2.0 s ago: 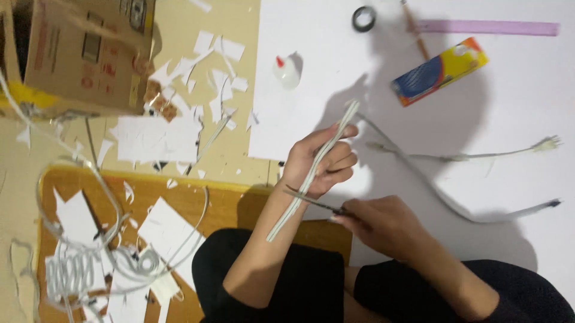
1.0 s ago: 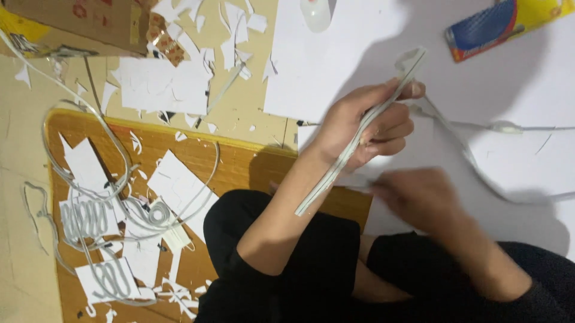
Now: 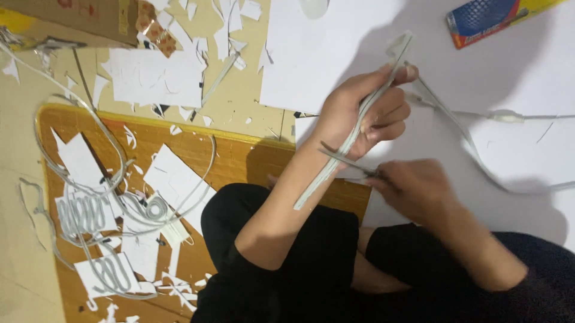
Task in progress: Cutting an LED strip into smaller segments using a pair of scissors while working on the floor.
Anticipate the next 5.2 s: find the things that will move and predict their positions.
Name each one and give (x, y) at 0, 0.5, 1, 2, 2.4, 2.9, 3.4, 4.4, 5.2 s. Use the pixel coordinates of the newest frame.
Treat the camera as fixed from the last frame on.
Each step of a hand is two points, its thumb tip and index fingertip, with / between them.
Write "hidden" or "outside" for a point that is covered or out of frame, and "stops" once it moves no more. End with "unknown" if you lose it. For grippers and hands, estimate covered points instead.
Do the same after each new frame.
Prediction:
white LED strip: (395, 68) (393, 65) (389, 68) (406, 76) (422, 100) (496, 105) (556, 49) (508, 43) (487, 42)
scissors with amber handles: (364, 169) (359, 180) (342, 185) (374, 181) (388, 167) (526, 104) (440, 141) (432, 133) (408, 137)
left hand: (388, 66)/(422, 73) (383, 64)/(410, 73) (382, 67)/(404, 77) (396, 74)/(424, 86) (421, 81)/(457, 106) (427, 133)/(444, 151) (417, 116)/(411, 155) (412, 113)/(431, 103) (404, 108)/(407, 132)
right hand: (369, 179)/(378, 174) (377, 189)/(387, 192) (348, 201)/(371, 202) (366, 184)/(376, 175) (369, 191)/(386, 166) (468, 122)/(525, 102) (436, 158)/(446, 144) (431, 152)/(435, 135) (409, 155)/(406, 143)

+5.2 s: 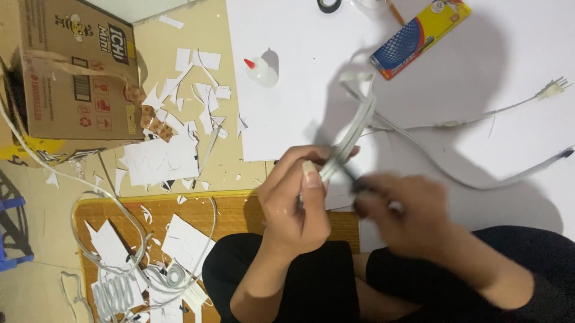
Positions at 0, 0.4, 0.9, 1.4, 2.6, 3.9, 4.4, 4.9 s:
white LED strip: (362, 115) (359, 112) (362, 113) (354, 141) (362, 122) (362, 107) (355, 108) (362, 112)
scissors with amber handles: (354, 181) (349, 180) (369, 167) (383, 154) (353, 176) (362, 139) (352, 169) (350, 164)
left hand: (316, 171)/(330, 186) (314, 168)/(325, 189) (317, 169)/(330, 180) (322, 168)/(345, 153) (323, 167)/(330, 180) (315, 158)/(323, 182) (316, 154)/(323, 175) (317, 155)/(336, 141)
right hand: (359, 196)/(353, 186) (356, 198)/(352, 197) (373, 188)/(370, 198) (389, 175)/(380, 188) (356, 196)/(357, 201) (366, 157)/(365, 161) (349, 177)/(348, 172) (351, 173)/(360, 184)

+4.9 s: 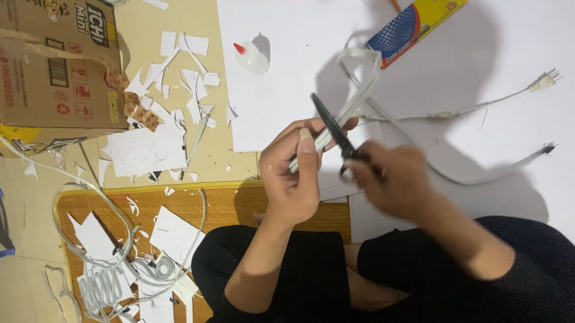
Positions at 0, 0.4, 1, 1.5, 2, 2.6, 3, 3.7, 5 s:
white LED strip: (361, 93) (351, 113) (344, 110) (423, 82) (447, 105) (437, 115) (406, 124) (374, 146) (425, 114)
scissors with amber handles: (348, 150) (370, 126) (364, 120) (521, 67) (564, 71) (544, 79) (499, 79) (429, 100) (532, 116)
left hand: (314, 139)/(334, 125) (319, 138)/(342, 120) (300, 137)/(332, 136) (326, 167)/(304, 185) (307, 179)/(288, 184) (289, 191)/(276, 193) (326, 143)/(337, 163) (360, 166)/(362, 128) (336, 137)/(360, 151)
right hand: (348, 159)/(357, 171) (362, 139)/(369, 154) (358, 137)/(363, 153) (536, 68)/(504, 82) outside/(561, 64) (567, 69)/(537, 79) (514, 82)/(476, 106) (415, 120)/(409, 136) (566, 103)/(512, 90)

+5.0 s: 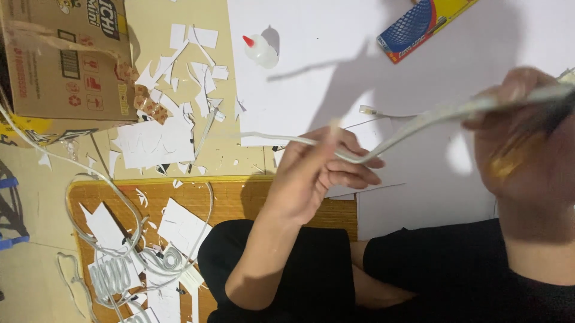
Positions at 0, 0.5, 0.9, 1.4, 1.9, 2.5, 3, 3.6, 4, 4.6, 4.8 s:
white LED strip: (431, 117) (426, 149) (379, 125) (377, 128) (376, 131) (364, 129) (408, 185) outside outside outside outside
scissors with amber handles: (544, 121) (529, 133) (504, 116) (354, 165) (356, 169) (336, 170) (382, 216) (485, 321) (330, 316) (293, 312) (323, 320)
left hand: (339, 138)/(363, 153) (300, 151)/(337, 150) (293, 144)/(324, 113) (336, 160)/(350, 120) (343, 160)/(360, 129) (255, 140)/(336, 133) (303, 211)/(338, 176) (158, 298)/(225, 301) (184, 290)/(231, 293) (195, 266)/(230, 286) (227, 269)/(242, 289)
right hand: outside/(523, 93) (508, 141)/(461, 119) (472, 121)/(464, 110) (354, 191)/(361, 185) (357, 193)/(358, 186) (343, 185)/(357, 180) (558, 168)/(489, 144) (483, 317)/outside (320, 321)/outside outside outside

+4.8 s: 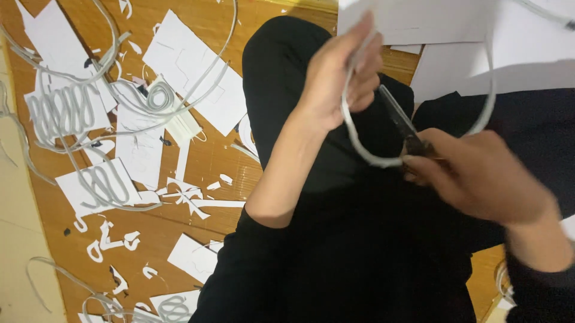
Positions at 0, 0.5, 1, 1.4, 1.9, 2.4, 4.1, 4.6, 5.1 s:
white LED strip: (377, 161) (342, 185) (346, 184) (347, 192) (352, 182) (348, 187) (426, 122) (418, 153) (427, 159)
scissors with amber handles: (411, 139) (372, 144) (362, 150) (369, 134) (360, 145) (369, 123) hidden hidden hidden
left hand: (360, 20)/(357, 69) (392, 50)/(382, 88) (387, 45)/(378, 83) (385, 53)/(376, 88) (375, 40)/(377, 67) (374, 36)/(364, 70) (159, 39)/(212, 63) (275, 70)/(301, 91) (341, 118)/(332, 116)
right hand: (412, 165)/(416, 168) (391, 148)/(409, 146) (380, 159)/(395, 151) (388, 150)/(393, 141) (373, 153)/(385, 143) (387, 139)/(388, 137) unknown

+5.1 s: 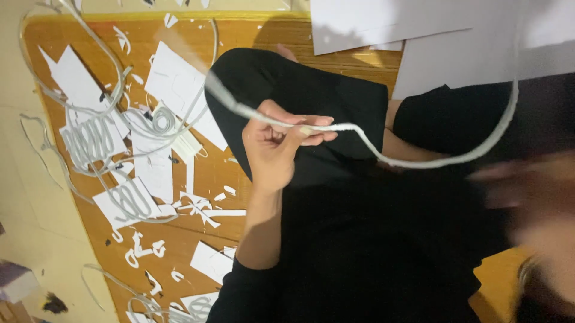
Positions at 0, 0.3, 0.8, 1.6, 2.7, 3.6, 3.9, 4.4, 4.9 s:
white LED strip: (395, 162) (414, 153) (400, 128) (408, 126) (419, 84) (411, 89) (415, 95) (414, 95) (413, 100)
scissors with amber handles: hidden (367, 134) (368, 139) (380, 134) (400, 111) (364, 129) (366, 134) (394, 106) (359, 119)
left hand: (307, 126)/(297, 125) (312, 116)/(316, 117) (332, 125)/(347, 110) (331, 111)/(348, 134) (343, 92)/(332, 127) (341, 104)/(334, 134) (340, 107)/(328, 137) (337, 104)/(320, 139) (334, 105)/(316, 138)

